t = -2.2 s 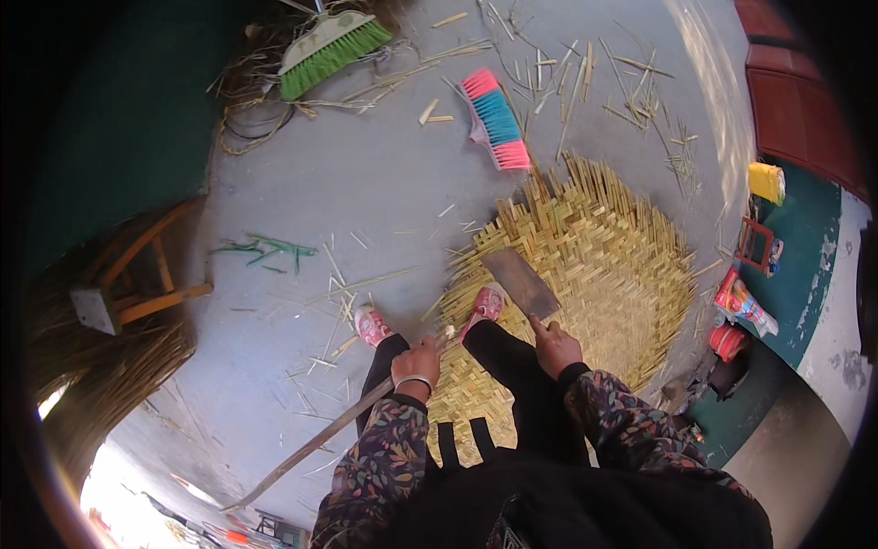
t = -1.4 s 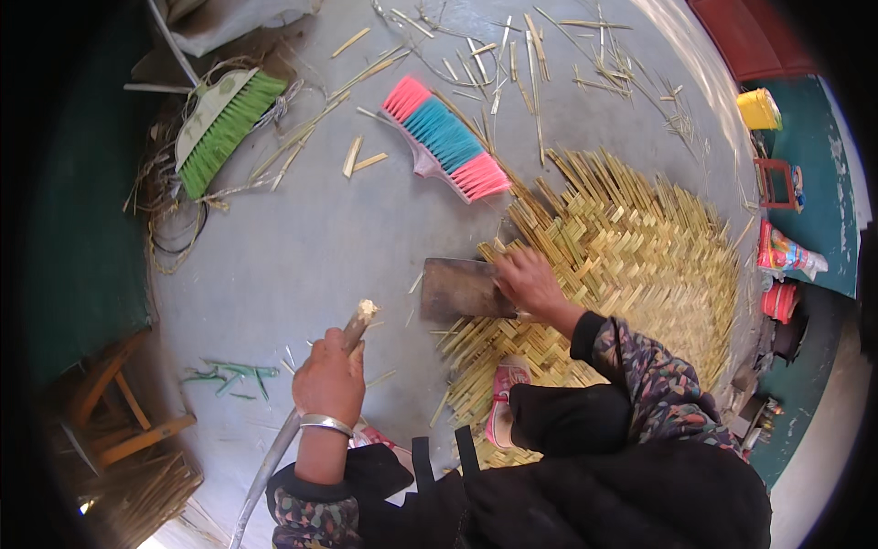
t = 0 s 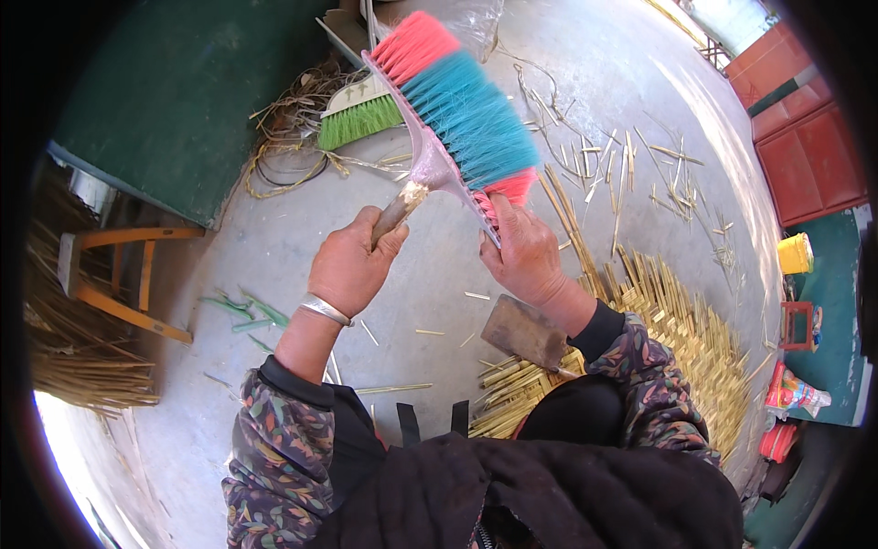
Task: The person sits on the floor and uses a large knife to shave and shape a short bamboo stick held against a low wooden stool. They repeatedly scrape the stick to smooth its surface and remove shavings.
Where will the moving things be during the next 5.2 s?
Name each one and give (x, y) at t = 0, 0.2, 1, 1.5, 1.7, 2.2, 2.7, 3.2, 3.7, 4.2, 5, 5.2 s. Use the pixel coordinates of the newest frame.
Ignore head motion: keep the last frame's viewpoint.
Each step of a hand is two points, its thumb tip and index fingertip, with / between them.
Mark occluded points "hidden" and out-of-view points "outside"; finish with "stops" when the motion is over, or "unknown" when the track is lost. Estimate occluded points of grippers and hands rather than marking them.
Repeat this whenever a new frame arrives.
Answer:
long brown wooden stick: (391, 217) (387, 215) (407, 220) (412, 215) (400, 208) (384, 204) (411, 209) (376, 207) (357, 209) (361, 231) (367, 208) (353, 206)
pink and blue broom head: (456, 121) (465, 125) (494, 136) (442, 108) (428, 99) (436, 94) (412, 370) (403, 350) (403, 369) (370, 393) (396, 304) (456, 159)
left hand: (403, 230)/(378, 233) (398, 230)/(380, 233) (414, 238)/(387, 236) (431, 219)/(404, 204) (418, 209)/(393, 175) (399, 209)/(381, 176) (424, 214)/(415, 209) (402, 222)/(386, 236) (373, 219)/(360, 229) (381, 241)/(371, 230) (377, 222)/(363, 204) (378, 216)/(354, 210)
right hand: (490, 236)/(495, 196) (484, 245)/(488, 201) (503, 268)/(501, 220) (508, 237)/(503, 198) (498, 229)/(495, 188) (511, 210)/(527, 131) (416, 180)/(418, 153) (422, 373)/(421, 334) (420, 374)/(427, 360) (372, 400)/(378, 385) (387, 300)/(379, 282) (448, 166)/(441, 151)

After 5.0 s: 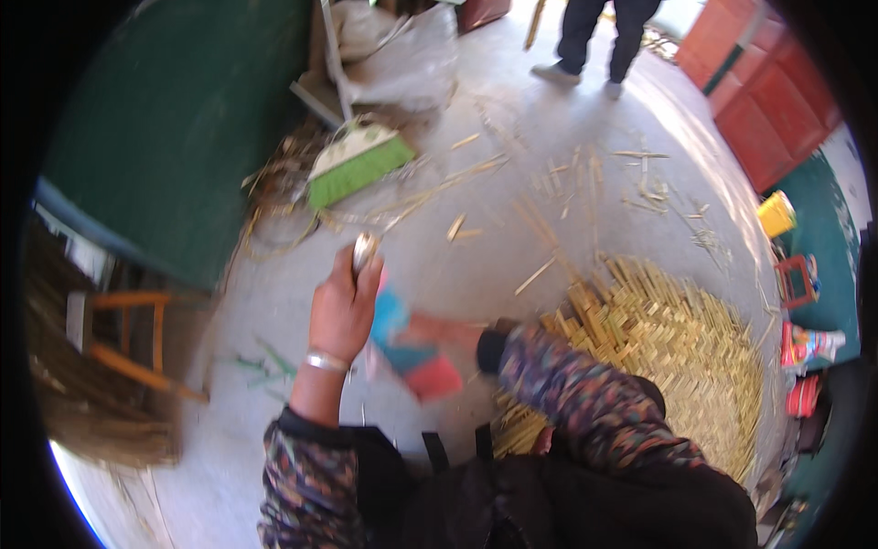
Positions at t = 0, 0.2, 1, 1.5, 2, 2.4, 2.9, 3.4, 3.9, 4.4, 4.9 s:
long brown wooden stick: (364, 253) (351, 253) (370, 251) (368, 251) (381, 248) (399, 255) (402, 266) (326, 395) (328, 393) (335, 393) (336, 392)
pink and blue broom head: (401, 343) (432, 199) (419, 205) (415, 211) (439, 213) (484, 192) (471, 190) (477, 169) (481, 176) (498, 174) (492, 187)
left hand: (374, 263)/(359, 250) (374, 258)/(352, 257) (403, 256)/(386, 272) (403, 257)/(386, 276) (399, 249)/(391, 261) (417, 264)/(394, 264) (426, 274)/(401, 276) (449, 285)/(415, 279) (443, 288)/(411, 283) (446, 287)/(414, 285) (447, 278)/(415, 282)
right hand: (392, 339)/(382, 325) (427, 206)/(419, 194) (450, 202)/(424, 179) (433, 266)/(411, 224) (442, 211)/(436, 194) (480, 184)/(472, 159) (484, 203)/(476, 171) (507, 199)/(501, 170) (520, 208)/(494, 202) (521, 209)/(496, 207) (505, 209)/(496, 185)

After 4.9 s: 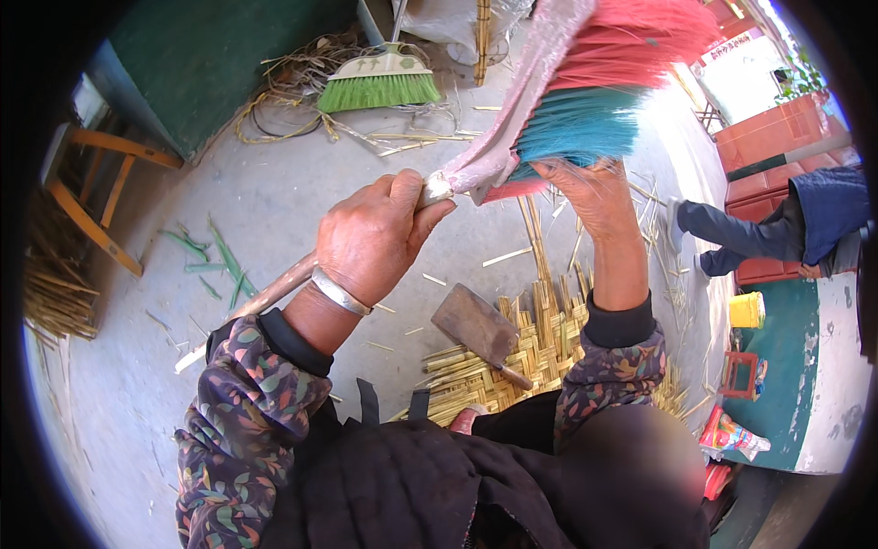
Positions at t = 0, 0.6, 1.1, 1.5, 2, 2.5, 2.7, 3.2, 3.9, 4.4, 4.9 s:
cleaver with wooden handle: (477, 327) (477, 327) (477, 327) (477, 327) (477, 327) (487, 324) (490, 326) (511, 267) (364, 280) (378, 313) (341, 288)
long brown wooden stick: (281, 287) (282, 280) (301, 286) (424, 204) (390, 213) (350, 249) (138, 302) (108, 373) (95, 238) (137, 326) (85, 232)
pink and blue broom head: (569, 113) (546, 103) (520, 215) (463, 259) (432, 263) (420, 287) stops
wooden stool with orange legs: (93, 185) (93, 185) (93, 185) (93, 185) (93, 185) (93, 185) (93, 185) (93, 185) (93, 185) (78, 173) (74, 191)
left hand: (446, 209)/(412, 199) (441, 200)/(421, 165) (437, 217)/(422, 194) (422, 221)/(410, 201) (386, 228)/(369, 217) (348, 255)/(334, 252) (331, 265)/(314, 262) (320, 279)/(311, 280) (105, 255)/(102, 261) (90, 208)/(79, 206) (95, 237)/(80, 233)
right hand: (533, 167)/(535, 141) (551, 163)/(558, 131) (508, 214)/(502, 200) (449, 264)/(442, 255) (452, 270)/(460, 255) (499, 372)/(501, 352) (506, 373)/(505, 351) (558, 320)/(559, 313) (433, 312)/(439, 318) (451, 350)/(449, 349) (427, 327)/(424, 326)

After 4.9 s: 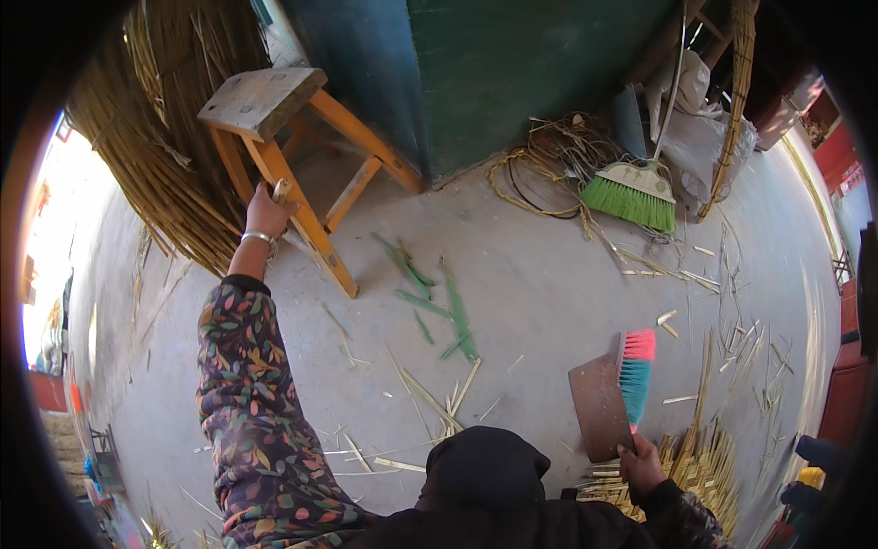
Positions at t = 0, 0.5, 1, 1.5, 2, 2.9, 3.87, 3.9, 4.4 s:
cleaver with wooden handle: (601, 409) (676, 389) (742, 408) (745, 422) (843, 387) (842, 284) (816, 429) (816, 428) (785, 355)
long brown wooden stick: (281, 191) (388, 349) (486, 414) (374, 426) outside (789, 421) (765, 443) (769, 443) (773, 462)
wooden stool with orange legs: (291, 144) (366, 237) (507, 274) (496, 273) (605, 365) stops
left hand: (295, 204)/(273, 188) (415, 351)/(385, 313) (511, 417)/(494, 372) (496, 418)/(479, 387) (668, 384)/(733, 359) (735, 500)/(760, 487) unknown
right hand: (620, 447)/(617, 445) (668, 413)/(668, 417) (688, 410)/(685, 415) (692, 410)/(689, 411) (774, 403)/(792, 330) (837, 374)/(835, 294) (773, 441)/(803, 363) (771, 442)/(801, 363) (787, 423)/(821, 340)

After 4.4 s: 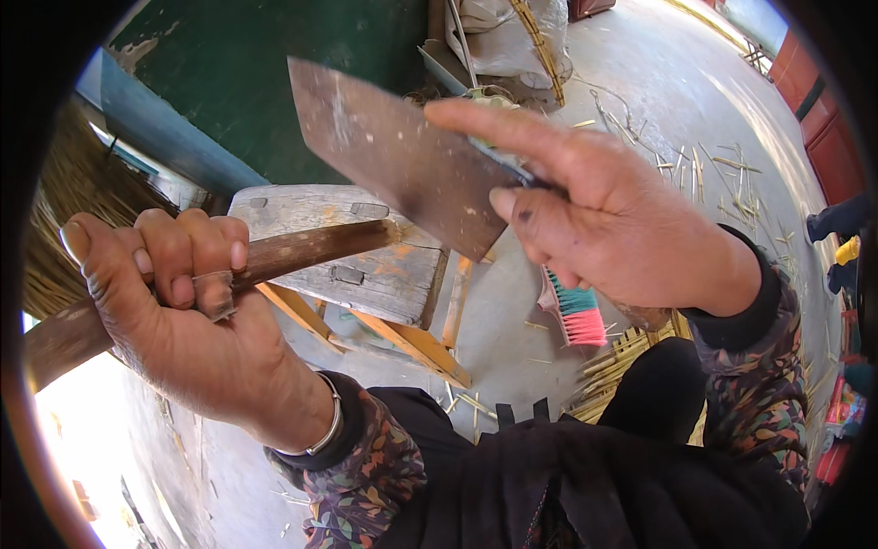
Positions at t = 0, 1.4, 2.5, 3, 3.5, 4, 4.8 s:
cleaver with wooden handle: (409, 162) (371, 157) (354, 94) (377, 192) (372, 194) (380, 189) (369, 200)
long brown wooden stick: (274, 257) (264, 262) (263, 274) (270, 268) (271, 276) (258, 267) (261, 275)
left hand: (86, 222)/(147, 298) (86, 246)/(141, 310) (81, 257)/(143, 328) (87, 253)/(143, 326) (74, 304)/(139, 337) (76, 244)/(141, 297) (81, 248)/(142, 312)
right hand: (514, 196)/(446, 109) (479, 167)/(421, 105) (453, 137)/(370, 59) (456, 183)/(404, 147) (462, 199)/(392, 153) (470, 222)/(425, 165) (455, 189)/(393, 152)

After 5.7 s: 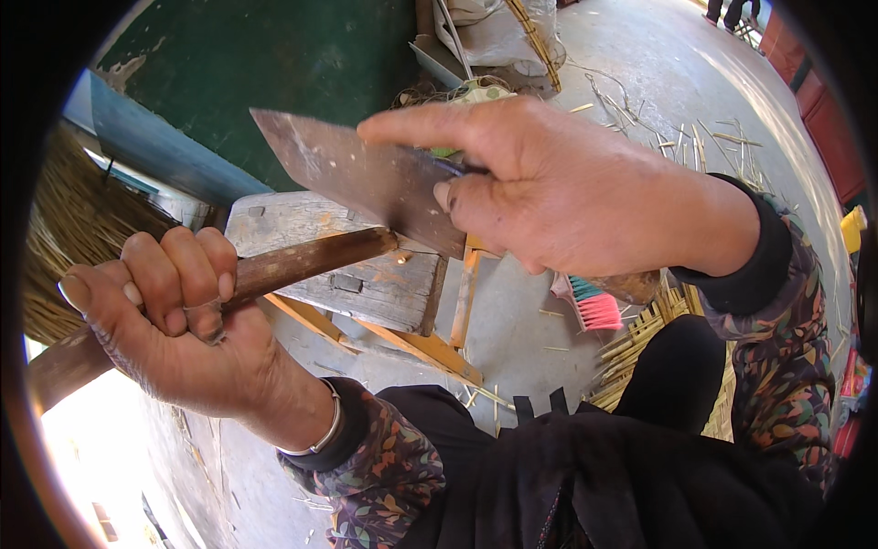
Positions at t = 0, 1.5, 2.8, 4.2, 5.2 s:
cleaver with wooden handle: (373, 181) (363, 182) (387, 165) (363, 150) (360, 170)
left hand: (77, 272)/(149, 331) (78, 268)/(146, 331) (59, 320)/(127, 245) (75, 264)/(139, 315) (77, 284)/(144, 335)
right hand: (435, 183)/(421, 171) (436, 183)/(406, 161) (479, 189)/(436, 157) (458, 176)/(407, 138) (468, 180)/(416, 137)

